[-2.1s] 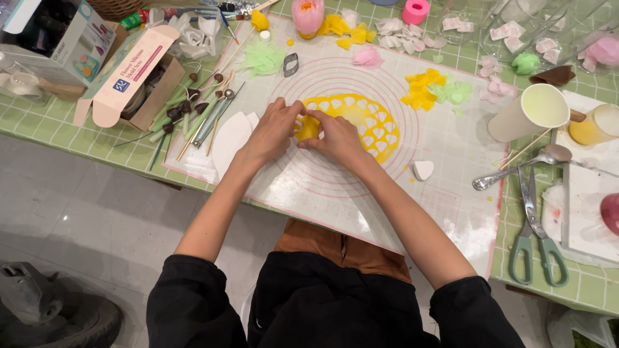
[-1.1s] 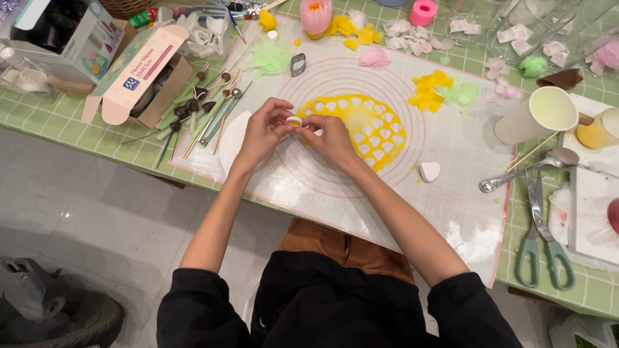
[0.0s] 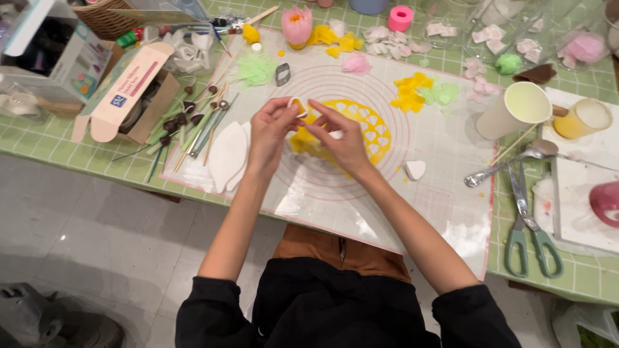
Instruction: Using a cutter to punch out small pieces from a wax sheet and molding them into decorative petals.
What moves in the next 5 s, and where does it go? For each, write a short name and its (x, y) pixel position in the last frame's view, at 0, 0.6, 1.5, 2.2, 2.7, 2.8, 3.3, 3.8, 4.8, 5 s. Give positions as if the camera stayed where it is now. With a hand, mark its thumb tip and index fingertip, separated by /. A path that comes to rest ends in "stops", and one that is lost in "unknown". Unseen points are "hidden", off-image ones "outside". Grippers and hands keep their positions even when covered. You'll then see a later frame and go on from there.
small white petal cutter: (298, 107) (401, 116) (389, 138) (393, 140) (393, 140) (393, 140) (393, 140) (393, 140) hidden hidden
white convex petal mold half: (415, 169) (415, 169) (415, 169) (415, 169) (415, 169) (415, 169) (415, 169) (415, 169) (412, 113) (407, 114)
white concave petal mold half: (336, 134) (372, 136) (421, 138) (412, 124) (409, 119) (410, 119) (412, 116) (398, 123) (408, 122) (412, 115)
yellow wax petal: (299, 107) hidden hidden (410, 121) (408, 122) (409, 121) (411, 118) (400, 128) hidden hidden
left hand: (294, 108)/(293, 101) (401, 118)/(404, 112) (378, 139)/(390, 123) (408, 114)/(406, 115) (408, 117)/(406, 113) (409, 118)/(407, 112) (407, 118)/(405, 111) (400, 122)/(396, 115) (422, 120)/(417, 96) (421, 115)/(412, 92)
right hand: (310, 128)/(310, 102) (408, 118)/(403, 105) (419, 114)/(413, 115) (424, 113)/(411, 100) (423, 112)/(412, 100) (424, 112)/(414, 99) (427, 110)/(419, 93) (408, 117)/(395, 115) (426, 114)/(408, 109) (428, 110)/(403, 107)

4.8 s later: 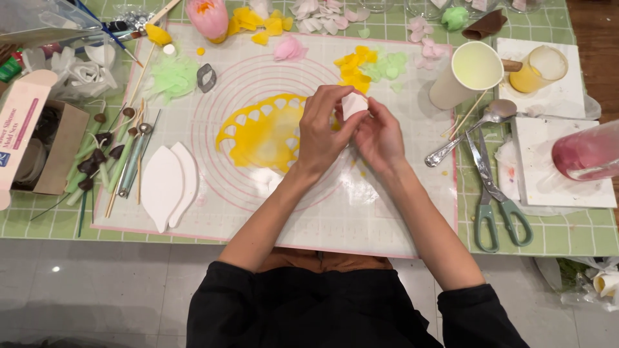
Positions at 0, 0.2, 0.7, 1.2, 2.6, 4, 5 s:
left hand: (364, 117)/(352, 90) (362, 111)/(346, 88) (367, 117)/(347, 86) (350, 106)/(352, 85) (354, 106)/(354, 98) (351, 105)/(355, 97) (357, 116)/(356, 85)
right hand: (375, 99)/(353, 94) (374, 98)/(345, 97) (368, 98)/(351, 94) (361, 106)/(350, 93) (364, 109)/(354, 90) (355, 111)/(352, 97) (374, 94)/(356, 82)

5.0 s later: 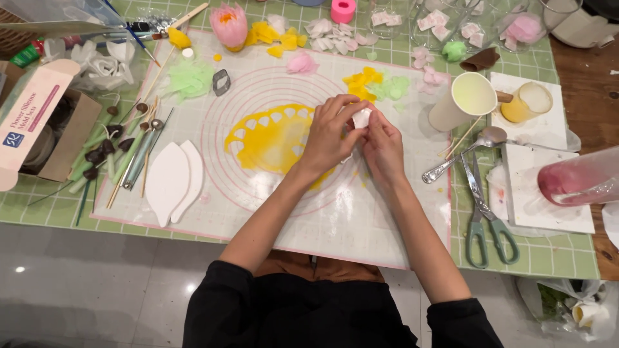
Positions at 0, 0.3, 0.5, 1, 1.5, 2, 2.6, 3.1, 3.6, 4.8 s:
small white petal cutter: (345, 158) (345, 158) (345, 158) (345, 158) (345, 158) (345, 158) (345, 158) (345, 158) hidden (213, 122)
white convex petal mold half: (361, 118) (347, 105) (363, 137) (363, 147) stops
white concave petal mold half: (364, 121) (382, 108) (386, 109) (373, 119) (379, 128) (379, 131) (397, 120) (401, 119) (402, 120) (391, 122)
yellow wax petal: hidden (380, 108) (386, 109) (366, 118) (353, 112) (357, 117) (339, 76) (324, 72) stops
left hand: (364, 133)/(365, 104) (353, 114)/(349, 100) (369, 148)/(364, 125) (366, 125)/(366, 109) (346, 114)/(347, 109) (351, 117)/(354, 115) (335, 73)/(333, 73) (319, 62)/(317, 47) (359, 154)/(369, 136) (223, 121)/(210, 104)
right hand: (379, 114)/(363, 102) (400, 106)/(384, 95) (407, 106)/(385, 95) (381, 115)/(370, 111) (363, 121)/(365, 116) (361, 122)/(361, 119) (399, 102)/(391, 100) (402, 102)/(394, 102) (404, 103)/(397, 102) (407, 101)/(387, 109)

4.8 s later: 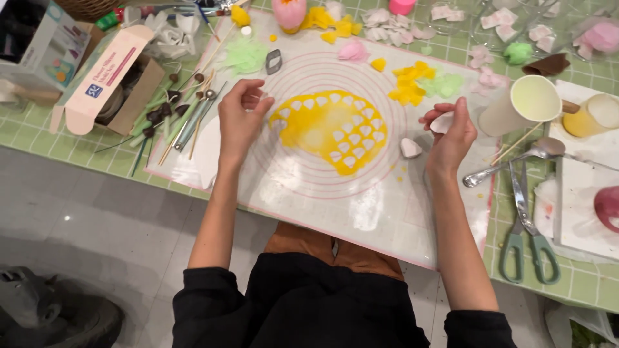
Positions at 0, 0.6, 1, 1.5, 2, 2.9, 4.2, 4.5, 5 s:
small white petal cutter: (267, 99) (289, 120) (291, 118) (294, 117) (299, 117) (302, 119) (301, 125) (303, 125) (295, 124)
white concave petal mold half: (442, 123) (362, 125) (334, 122) hidden hidden hidden hidden hidden hidden
left hand: (273, 101)/(264, 83) (298, 126)/(296, 106) (291, 121)/(289, 105) (296, 128)/(293, 110) (299, 124)/(295, 116) (301, 126)/(298, 116) (295, 129)/(301, 119) (294, 129)/(307, 121) (292, 128)/(301, 117)
right hand: (463, 103)/(440, 109) (343, 123)/(342, 116) (316, 121)/(315, 111) (304, 123)/(304, 115) (306, 124)/(306, 117) (313, 128)/(312, 130) (321, 133)/(310, 115) (322, 133)/(311, 118) (324, 133)/(310, 113)

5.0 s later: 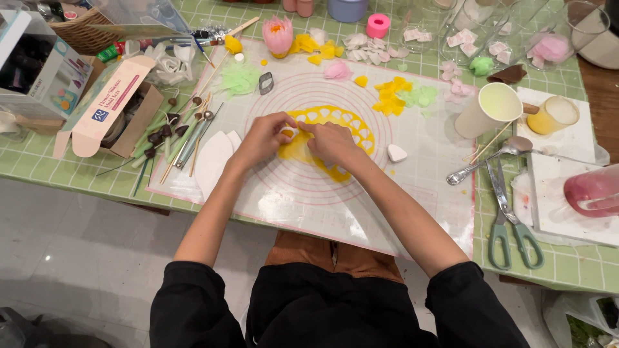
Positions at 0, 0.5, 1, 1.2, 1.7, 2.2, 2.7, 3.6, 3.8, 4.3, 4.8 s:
small white petal cutter: (287, 133) (282, 109) (363, 117) (371, 118) (392, 116) (393, 113) (377, 152) stops
white concave petal mold half: hidden (327, 132) hidden hidden hidden hidden (409, 143) (400, 127) (399, 126) (396, 127) (393, 132)
yellow wax petal: (287, 133) (283, 109) (324, 112) (345, 113) (393, 117) (396, 115) (402, 114) (400, 127) (398, 128) (396, 129) (392, 135)
left hand: (285, 139)/(292, 128) (283, 111)/(284, 102) (361, 120)/(363, 112) (370, 123)/(373, 115) (392, 115)/(390, 106) (387, 111)/(393, 106) (385, 143)/(391, 136) (396, 124)/(391, 124) (396, 125)/(392, 125) (396, 124)/(390, 121) (395, 125)/(386, 121)
right hand: (314, 142)/(300, 124) (304, 130)/(301, 104) (368, 125)/(365, 111) (377, 126)/(375, 112) (404, 117)/(394, 126) (402, 123)/(396, 124) (409, 121)/(403, 121) (410, 123)/(400, 107) (409, 124)/(395, 109) (407, 125)/(394, 110) (402, 126)/(388, 117)

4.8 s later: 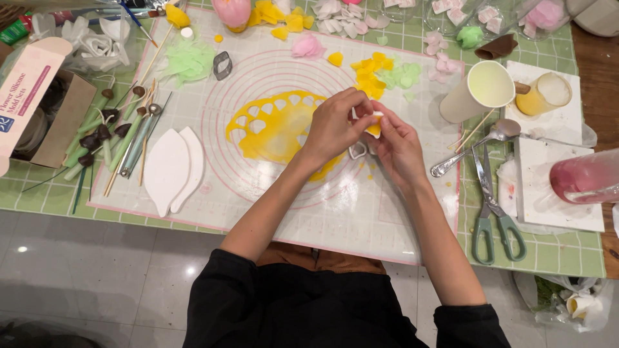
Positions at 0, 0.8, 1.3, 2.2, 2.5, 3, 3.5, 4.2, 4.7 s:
white convex petal mold half: (372, 150) (386, 110) (388, 114) (385, 119) (389, 118) (386, 119) (390, 118) (385, 122) (389, 110)
white concave petal mold half: (375, 122) (391, 116) (390, 119) (385, 124) (388, 123) (385, 124) (390, 123) (385, 126) (389, 117)
yellow wax petal: (374, 128) (396, 114) hidden hidden hidden hidden hidden hidden hidden
left hand: (378, 117)/(367, 112) (391, 126)/(391, 92) (388, 132)/(399, 90) (387, 117)/(389, 109) (387, 119)/(389, 107) (382, 116)/(385, 105) (395, 123)/(391, 108) (388, 122)/(384, 115) (393, 114)/(387, 96)
right hand: (386, 116)/(369, 102) (412, 108)/(392, 99) (395, 111)/(383, 99) (392, 123)/(386, 107) (397, 122)/(389, 106) (387, 123)/(388, 109) (399, 121)/(392, 109) (394, 120)/(386, 112) (401, 115)/(393, 97)

